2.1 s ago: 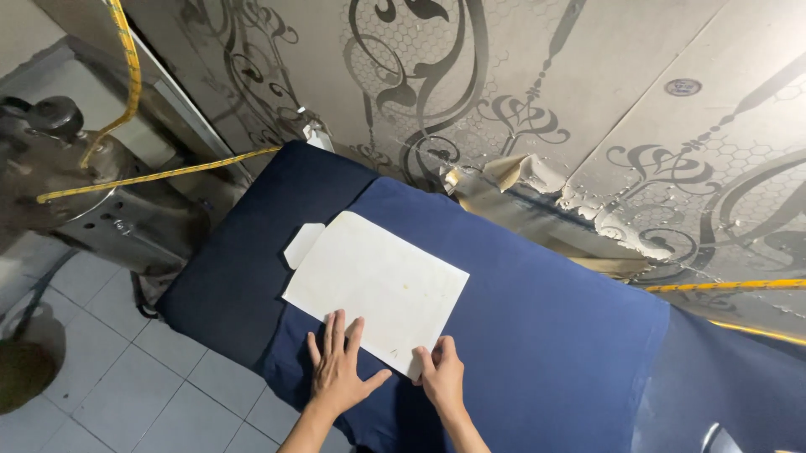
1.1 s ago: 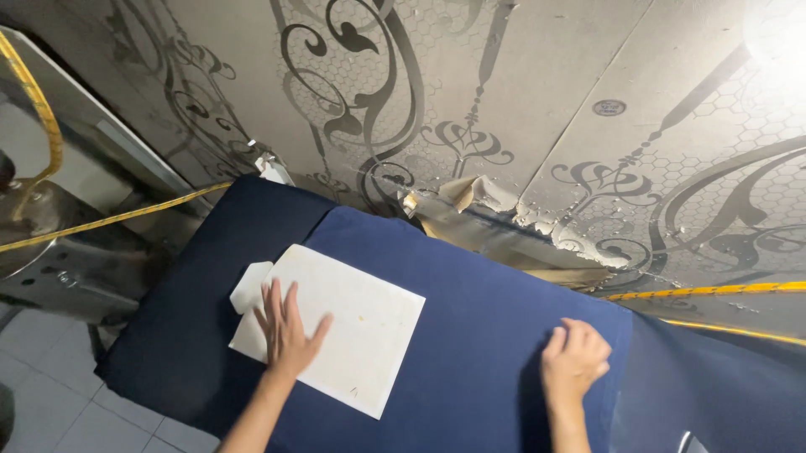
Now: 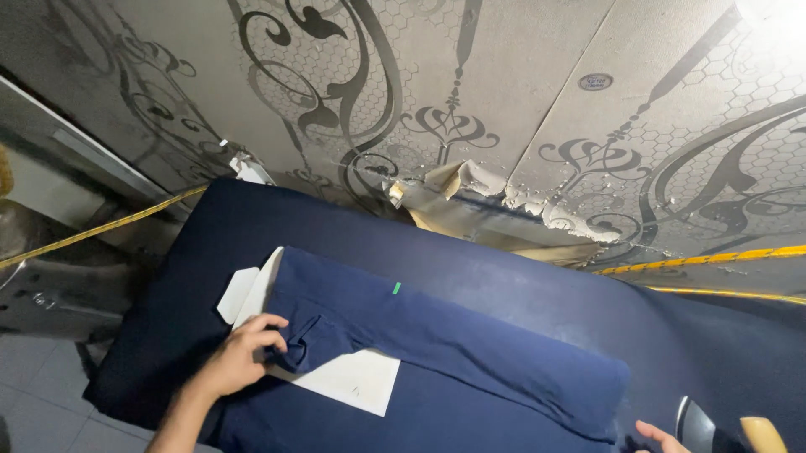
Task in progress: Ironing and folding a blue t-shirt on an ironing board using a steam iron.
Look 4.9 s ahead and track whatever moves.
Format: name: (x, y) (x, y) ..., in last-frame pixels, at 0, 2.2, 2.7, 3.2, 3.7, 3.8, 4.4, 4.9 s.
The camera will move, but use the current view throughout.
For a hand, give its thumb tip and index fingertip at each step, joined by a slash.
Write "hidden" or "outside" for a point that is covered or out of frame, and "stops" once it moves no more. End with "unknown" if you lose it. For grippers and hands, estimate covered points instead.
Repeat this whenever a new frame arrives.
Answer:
navy blue t-shirt: (428, 365) (444, 383) (433, 381) (446, 365) (442, 356) (437, 354) (448, 360) (438, 349)
left hand: (267, 358)/(286, 341) (355, 368)/(340, 327) outside (282, 265)/(286, 263) (316, 234)/(318, 236) (301, 238)/(309, 241) (317, 283)/(314, 287) (433, 343)/(435, 334)

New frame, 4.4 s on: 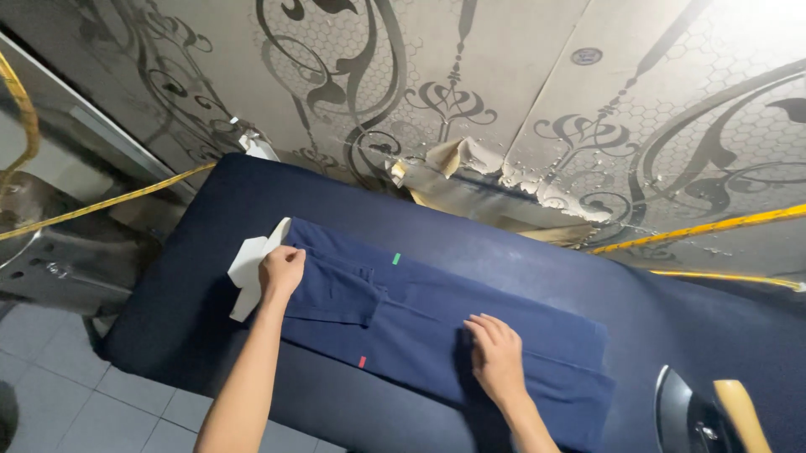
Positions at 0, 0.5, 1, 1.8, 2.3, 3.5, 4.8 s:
navy blue t-shirt: (435, 330) (425, 321) (429, 322) (447, 336) (506, 352) (428, 317) (551, 308)
white folding board: (253, 271) (253, 271) (253, 271) (253, 271) (322, 289) (335, 279) (387, 316)
left hand: (309, 254)/(306, 259) (419, 311)/(421, 303) (506, 405)/(500, 351) (494, 324)/(470, 280) (540, 417)/(523, 359) (331, 282)/(319, 274) (464, 257)/(540, 252)
right hand: (480, 347)/(468, 322) (595, 392)/(602, 384) (582, 378)/(605, 381) (609, 389)/(594, 361) unknown

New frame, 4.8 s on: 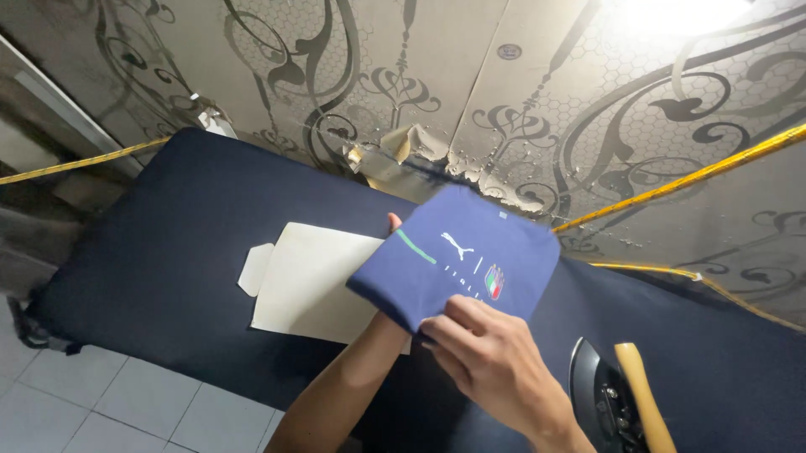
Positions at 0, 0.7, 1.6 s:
navy blue t-shirt: (460, 262) (423, 314) (417, 322)
steam iron with wooden handle: (615, 403) (615, 403) (630, 408)
left hand: (388, 218)/(453, 215) (372, 300)/(363, 297) (375, 325)/(374, 325)
right hand: (432, 344)/(433, 324) (480, 363)/(490, 361) (634, 394)/(656, 404)

